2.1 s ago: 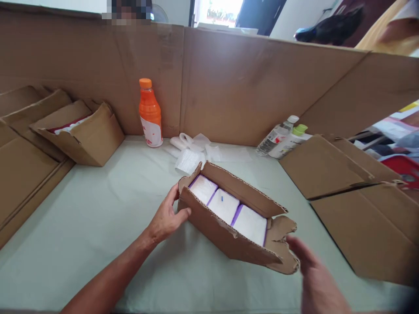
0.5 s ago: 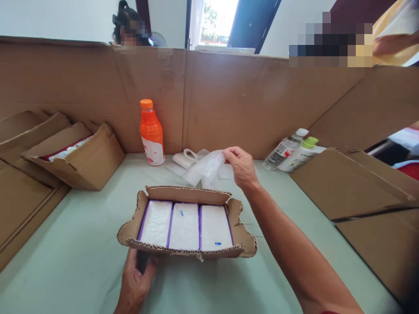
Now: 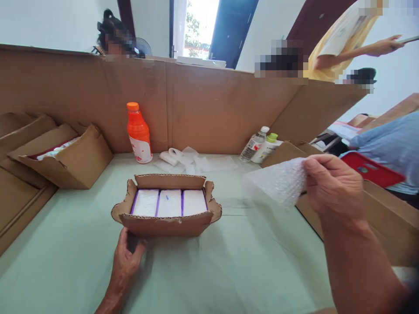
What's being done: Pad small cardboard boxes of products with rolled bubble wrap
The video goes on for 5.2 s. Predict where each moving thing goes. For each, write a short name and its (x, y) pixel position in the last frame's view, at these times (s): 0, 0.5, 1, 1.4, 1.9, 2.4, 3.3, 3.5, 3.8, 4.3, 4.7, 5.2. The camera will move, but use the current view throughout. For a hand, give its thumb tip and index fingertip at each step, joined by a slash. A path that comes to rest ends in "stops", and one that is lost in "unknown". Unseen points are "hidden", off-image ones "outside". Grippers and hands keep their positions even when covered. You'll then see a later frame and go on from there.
cardboard box of purple-edged tissue packs: (168, 209) (165, 207) (175, 195) (177, 184) stops
bubble wrap sheet: (278, 181) (241, 234) (241, 234) (241, 234) (241, 234) (229, 234) (194, 256) (190, 250) (187, 247) (194, 247) (193, 248) (193, 257)
left hand: (144, 236)/(137, 224) (137, 248)/(123, 231) (153, 216)/(144, 203) (151, 220)/(137, 205) (172, 248)/(168, 229) (180, 234)/(183, 216) (183, 247)/(177, 224) (171, 242)/(171, 220) (167, 239)/(171, 225) (174, 250)/(180, 247) (173, 249)/(180, 242) (169, 254)/(165, 229)
right hand: (300, 158)/(303, 161) (235, 213)/(235, 213) (200, 213)/(199, 204) (239, 209)/(237, 202) (224, 246)/(218, 220) (270, 234)/(271, 232) (203, 259)/(199, 241) (208, 252)/(203, 242) (203, 252)/(198, 244) (214, 232)/(208, 229) (207, 238)/(212, 240) (218, 254)/(222, 252)

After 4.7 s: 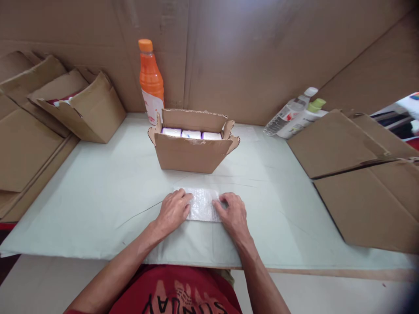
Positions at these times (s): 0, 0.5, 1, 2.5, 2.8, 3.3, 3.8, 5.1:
cardboard box of purple-edged tissue packs: (192, 144) (192, 144) (192, 144) (192, 144) (195, 143) (182, 151) (85, 163) (64, 161)
bubble wrap sheet: (203, 205) (203, 211) (207, 166) (194, 132) (194, 131) (175, 141) (49, 153) (25, 135)
cardboard box of red and white packets: (82, 107) (82, 107) (82, 107) (82, 107) (82, 107) (82, 107) (82, 107) (91, 105)
left hand: (184, 204)/(190, 199) (180, 206)/(177, 186) (171, 166)/(176, 151) (150, 138)/(146, 126) (173, 151)/(167, 137) (149, 168)/(144, 153) (75, 197)/(43, 192) (136, 117)/(130, 100)
right hand: (217, 200)/(222, 203) (227, 213)/(232, 212) (237, 164)/(243, 148) (244, 148)/(245, 141) (217, 154)/(223, 141) (204, 162)/(209, 151) (111, 152)/(112, 133) (144, 172)/(139, 166)

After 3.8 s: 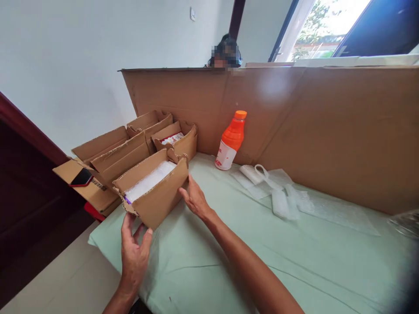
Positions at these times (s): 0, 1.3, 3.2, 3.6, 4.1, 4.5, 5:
cardboard box of purple-edged tissue packs: (154, 188) (142, 178) stops
bubble wrap sheet: (149, 181) (148, 166) stops
cardboard box with white product carton: hidden hidden hidden outside (275, 273) (250, 208) (242, 205)
bubble wrap sheet: (337, 212) (337, 212) (337, 212) (337, 212) (337, 212) (337, 212) (329, 227)
left hand: (148, 224)/(131, 209) (206, 162)/(205, 148) outside (235, 295)/(228, 249) (224, 275)/(214, 247) (231, 225)/(218, 209) (228, 226)/(217, 212)
right hand: (181, 189)/(186, 173) (199, 218)/(196, 209) unknown

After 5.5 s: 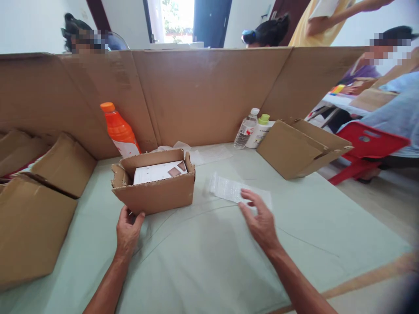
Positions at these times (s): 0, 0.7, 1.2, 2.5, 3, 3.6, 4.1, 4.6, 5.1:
cardboard box with white product carton: (156, 183) (173, 170) (171, 173) stops
bubble wrap sheet: (237, 192) (240, 193) (243, 196) (222, 219) (220, 224) (218, 240) (217, 235) (219, 246) (217, 251)
left hand: (144, 211)/(136, 204) (157, 198)/(148, 187) (159, 246)/(156, 230) (182, 283)/(189, 264) (203, 287)/(212, 255) (203, 258)/(205, 234) (206, 253)/(207, 229) (205, 259)/(207, 236) (207, 270)/(216, 248)
right hand: (240, 204)/(239, 195) (196, 194)/(199, 177) (218, 194)/(217, 190) (238, 255)/(230, 253) (233, 256)/(227, 256) (252, 263)/(249, 249) (229, 265)/(221, 257) (243, 267)/(237, 256) (229, 265)/(222, 259)

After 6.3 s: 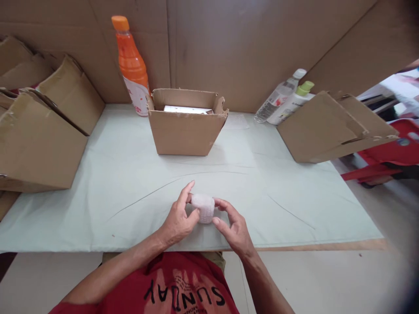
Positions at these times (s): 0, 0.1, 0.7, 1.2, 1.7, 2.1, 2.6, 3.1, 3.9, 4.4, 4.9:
cardboard box with white product carton: (187, 124) (187, 124) (187, 124) (187, 124) (186, 123) (182, 121) (178, 123) (180, 120) (174, 141) (115, 131) (86, 98)
bubble wrap sheet: (203, 208) (204, 210) (202, 209) (225, 143) (164, 93) (163, 101) (161, 106) (156, 122) (149, 148) (106, 149) hidden
left hand: (197, 210)/(194, 182) (199, 214)/(197, 184) (189, 215)/(203, 204) (157, 149)/(149, 132) (167, 151)/(155, 129) (167, 151)/(153, 129) (167, 151)/(155, 129) (166, 151)/(156, 130) (156, 181)/(143, 158) (131, 184)/(106, 165) (122, 148)/(104, 129)
right hand: (211, 216)/(211, 200) (207, 218)/(207, 198) (210, 208)/(210, 193) (240, 136)/(241, 134) (169, 82)/(169, 84) (165, 90)/(167, 92) (159, 103)/(163, 107) (198, 97)/(198, 101) (201, 155)/(205, 150) (151, 140)/(154, 122) unknown

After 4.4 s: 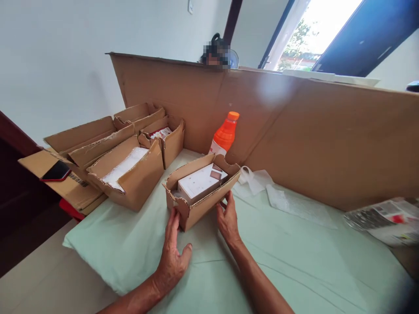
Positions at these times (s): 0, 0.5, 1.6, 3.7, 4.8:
cardboard box with white product carton: (202, 190) (187, 154) (185, 150) stops
cardboard box with white product carton: outside outside outside outside (233, 200)
left hand: (187, 244)/(177, 213) (187, 195)/(181, 175) (183, 184)/(181, 173) outside/(275, 310) (221, 213)/(215, 204)

